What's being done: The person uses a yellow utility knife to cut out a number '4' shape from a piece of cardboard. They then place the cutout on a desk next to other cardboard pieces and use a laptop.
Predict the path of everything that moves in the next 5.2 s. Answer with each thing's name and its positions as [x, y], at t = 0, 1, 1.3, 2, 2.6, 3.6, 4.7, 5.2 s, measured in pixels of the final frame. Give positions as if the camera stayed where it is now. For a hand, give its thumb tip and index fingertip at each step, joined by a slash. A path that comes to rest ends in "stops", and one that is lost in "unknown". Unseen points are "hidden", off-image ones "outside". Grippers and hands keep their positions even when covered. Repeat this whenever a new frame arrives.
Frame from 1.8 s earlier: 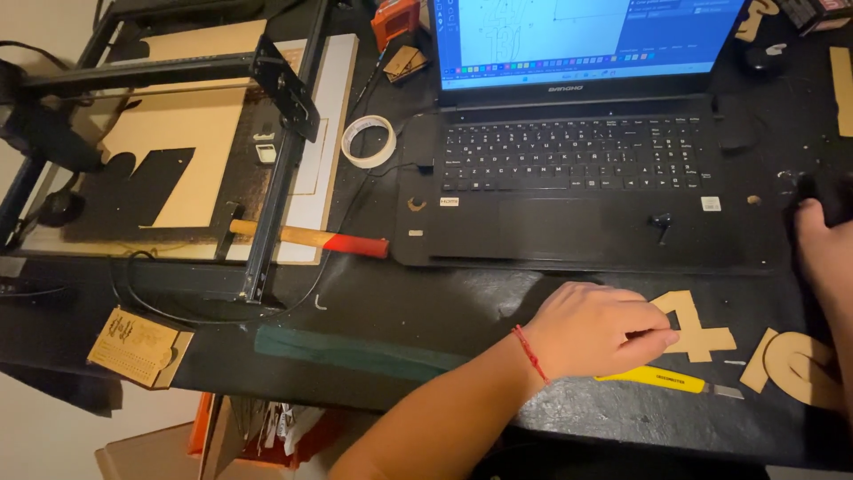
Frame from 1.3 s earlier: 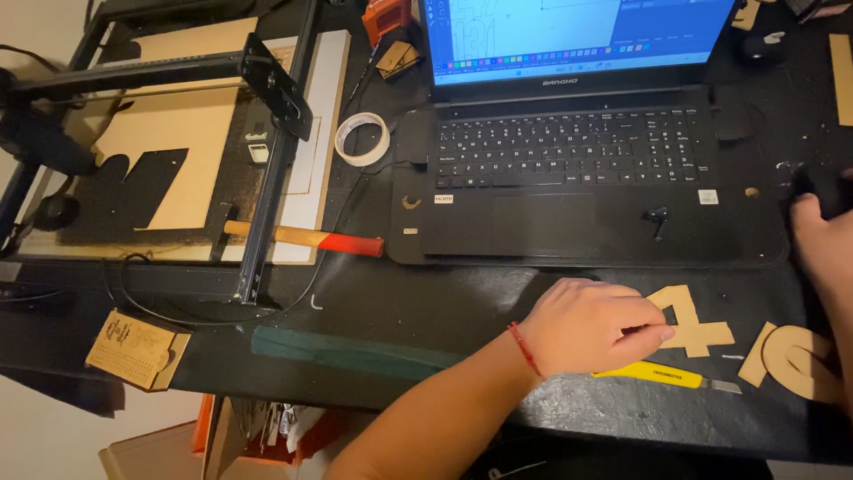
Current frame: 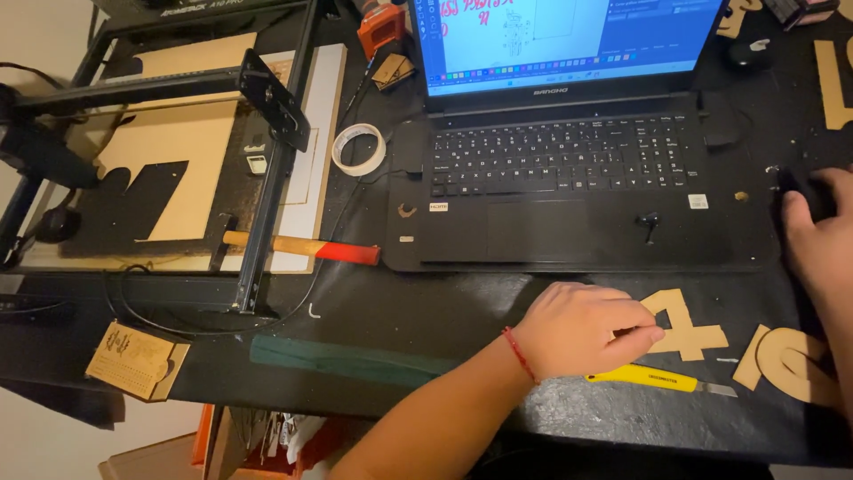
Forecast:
black computer mouse: [808, 189] [807, 190] [807, 192] [806, 190] [805, 194] [809, 201] [790, 194] [793, 193]
right hand: [795, 195]/[814, 176] [798, 198]/[812, 181] [800, 201]/[817, 174] [797, 201]/[821, 167] [798, 202]/[826, 178] [802, 208]/[810, 183] [771, 208]/[757, 205] unknown

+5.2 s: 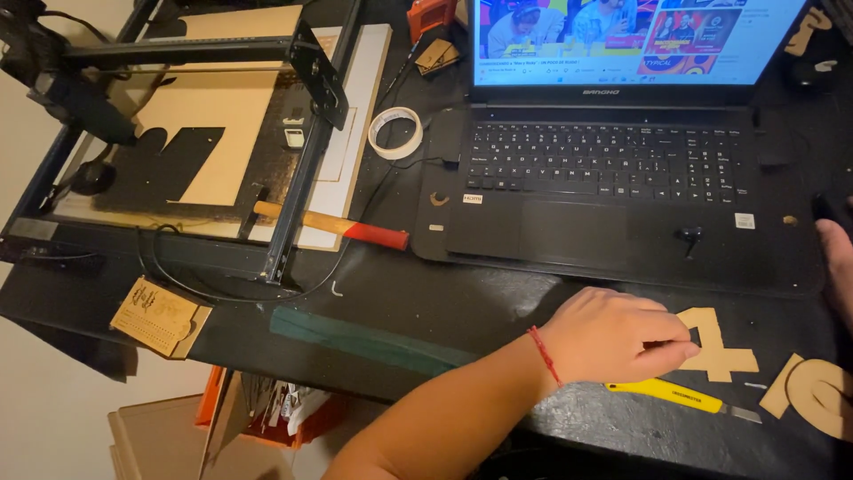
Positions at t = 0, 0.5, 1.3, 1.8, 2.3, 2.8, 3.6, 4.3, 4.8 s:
black computer mouse: [842, 221] [848, 220] outside outside outside outside outside outside outside
left hand: [688, 344]/[666, 357] [687, 340]/[666, 349] [683, 342]/[664, 353] [685, 343]/[663, 358] [685, 343]/[666, 357] [688, 346]/[665, 359] [700, 364]/[647, 358] [690, 351]/[654, 347] [675, 337]/[633, 339]

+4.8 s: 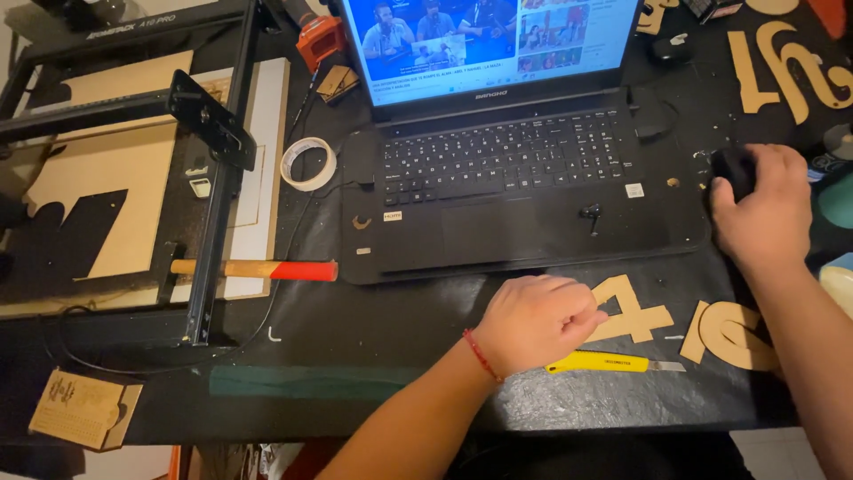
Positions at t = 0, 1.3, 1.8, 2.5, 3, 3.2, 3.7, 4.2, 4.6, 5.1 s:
left hand: [598, 313]/[563, 323] [604, 321]/[557, 328] stops
right hand: [722, 182]/[750, 149] [720, 177]/[744, 140] [723, 178]/[733, 147] [710, 182]/[730, 155] [720, 181]/[723, 159] [727, 180]/[726, 162] [730, 179]/[739, 159] stops

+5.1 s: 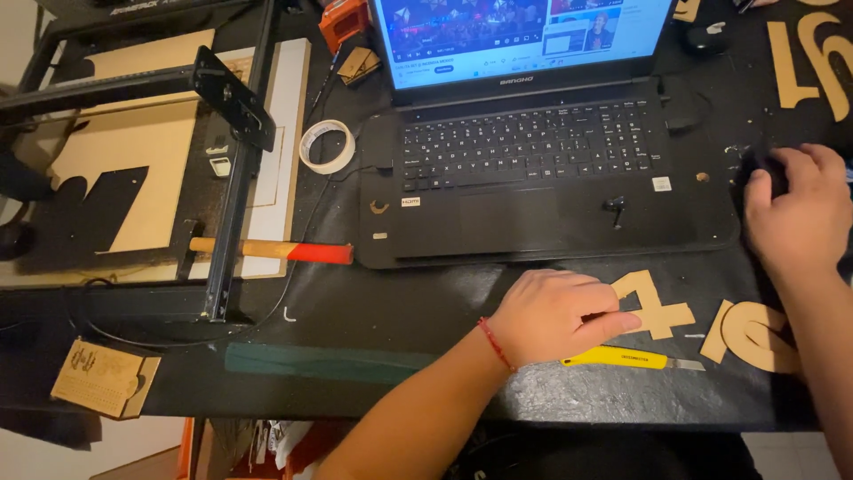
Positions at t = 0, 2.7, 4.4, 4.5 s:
left hand: [633, 319]/[587, 325] [167, 238]/[139, 236] [433, 401]/[437, 386] [433, 398]/[438, 385]
right hand: [761, 174]/[777, 155] [745, 188]/[724, 191] unknown

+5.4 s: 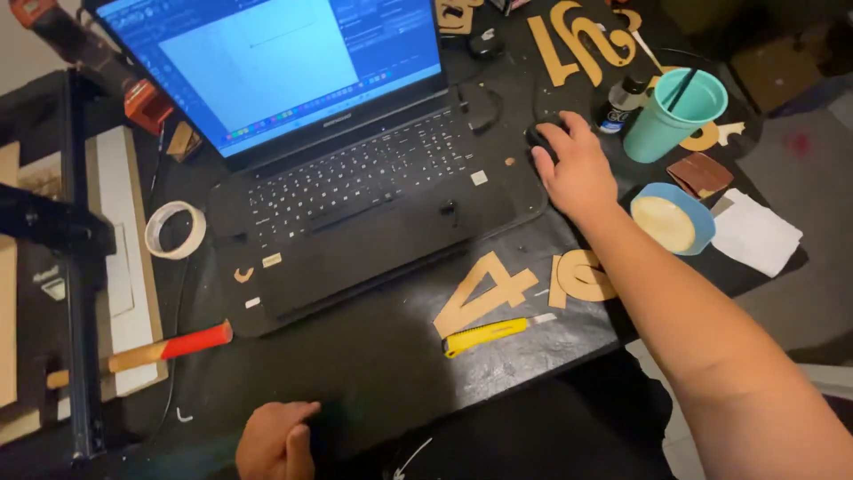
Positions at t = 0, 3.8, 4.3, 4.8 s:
left hand: [296, 419]/[317, 407] [274, 202]/[278, 171] [317, 198]/[304, 175] [315, 198]/[301, 174]

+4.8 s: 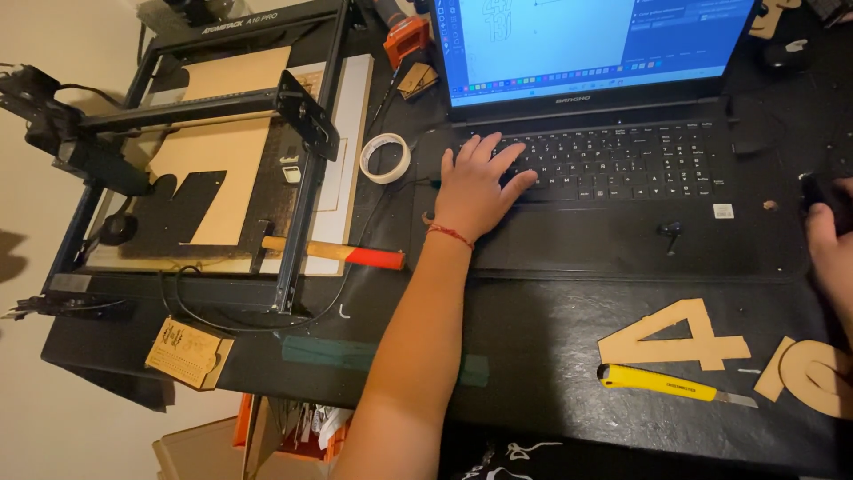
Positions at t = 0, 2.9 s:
left hand: [531, 175]/[521, 147] [556, 185]/[537, 149]

